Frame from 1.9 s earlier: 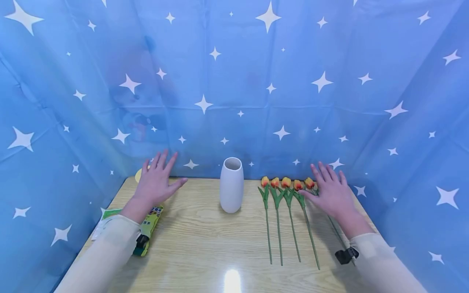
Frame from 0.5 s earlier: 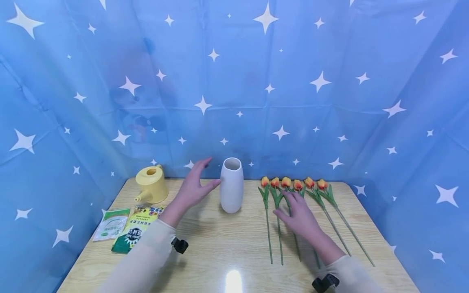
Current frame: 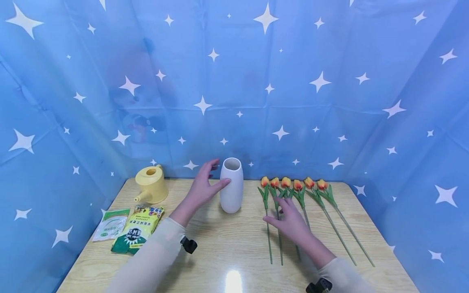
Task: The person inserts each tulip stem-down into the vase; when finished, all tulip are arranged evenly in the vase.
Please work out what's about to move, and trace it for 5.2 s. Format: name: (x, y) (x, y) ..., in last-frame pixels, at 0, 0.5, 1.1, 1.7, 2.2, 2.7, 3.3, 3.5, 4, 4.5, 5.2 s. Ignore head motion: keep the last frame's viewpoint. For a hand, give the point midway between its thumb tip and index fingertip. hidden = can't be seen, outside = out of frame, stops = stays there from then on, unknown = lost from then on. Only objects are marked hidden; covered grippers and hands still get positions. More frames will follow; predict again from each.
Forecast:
orange-yellow tulip: (267, 213) (267, 213) (267, 213) (266, 213) (266, 212) (265, 213) (263, 206) (265, 204) (272, 195) (282, 181) (296, 169)
right hand: (275, 207) (271, 213) (271, 215) (271, 215) (271, 217) (272, 219) (268, 214) (270, 211) (273, 202) (281, 186) (291, 170)

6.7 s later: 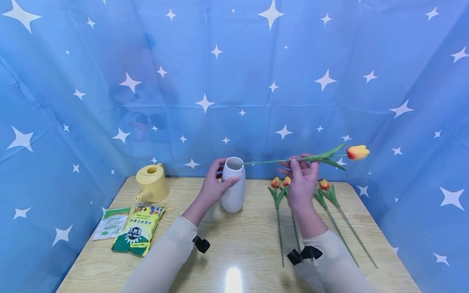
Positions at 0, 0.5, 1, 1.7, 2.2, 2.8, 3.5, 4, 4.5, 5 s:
orange-yellow tulip: (306, 159) (294, 152) (282, 147) (259, 140) (241, 144) (237, 150) (231, 167) stops
right hand: (303, 156) (289, 152) (275, 150) (256, 146) (244, 149) (242, 151) (240, 155) (242, 156) (260, 166) (276, 193)

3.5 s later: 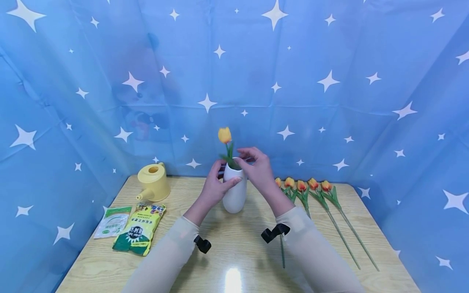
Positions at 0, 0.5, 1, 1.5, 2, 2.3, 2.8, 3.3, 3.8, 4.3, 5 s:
orange-yellow tulip: (281, 240) (281, 240) (281, 240) (281, 240) (281, 240) (281, 240) (279, 215) (278, 215) (277, 210) (278, 202) (282, 188)
right hand: (241, 155) (243, 156) (261, 166) (277, 193) (282, 208) (284, 211) (284, 215) (283, 216) (282, 209) (283, 201) (285, 192)

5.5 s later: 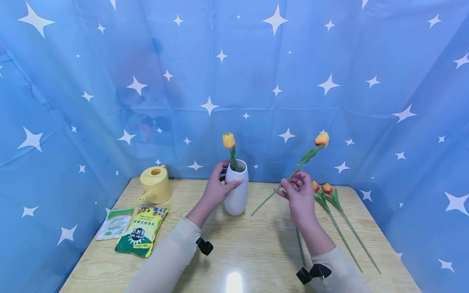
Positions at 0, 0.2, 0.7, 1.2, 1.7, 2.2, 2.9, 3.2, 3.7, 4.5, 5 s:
orange-yellow tulip: (295, 171) (300, 165) (307, 154) (311, 151) (303, 147) (285, 144) (256, 145) (249, 147) (244, 158) (238, 165) (239, 166)
right hand: (294, 178) (298, 169) (303, 157) (307, 153) (298, 147) (276, 148) (253, 153) (248, 155) (245, 159) stops

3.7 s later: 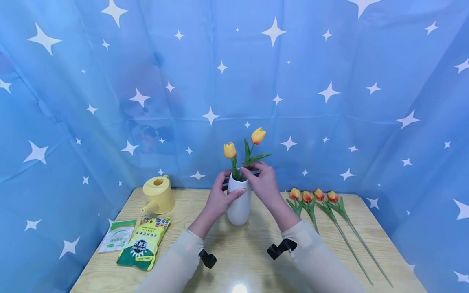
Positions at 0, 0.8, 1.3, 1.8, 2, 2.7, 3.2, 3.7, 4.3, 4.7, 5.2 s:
orange-yellow tulip: (245, 166) (240, 173) (240, 174) (239, 181) stops
orange-yellow tulip: (300, 214) (300, 214) (300, 214) (300, 214) (300, 214) (300, 214) (300, 214) (301, 222) (302, 223) (300, 223) (296, 218)
right hand: (247, 167) (245, 167) (246, 170) (267, 175) (281, 182) (302, 212) (303, 220) (306, 226) (306, 229) (305, 228) (300, 222)

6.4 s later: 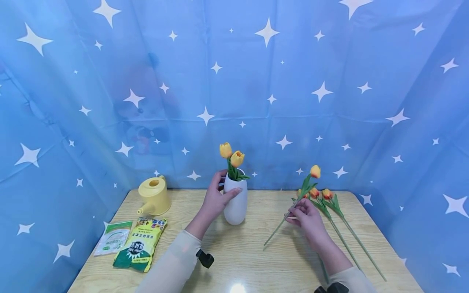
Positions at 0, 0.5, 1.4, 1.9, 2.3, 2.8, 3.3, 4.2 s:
orange-yellow tulip: (295, 203) (301, 192) (305, 171) (310, 165) (309, 158) (301, 150) (280, 145) (260, 148)
right hand: (299, 207) (301, 198) (302, 175) (310, 166) (309, 158) (300, 150) (278, 149) (258, 155)

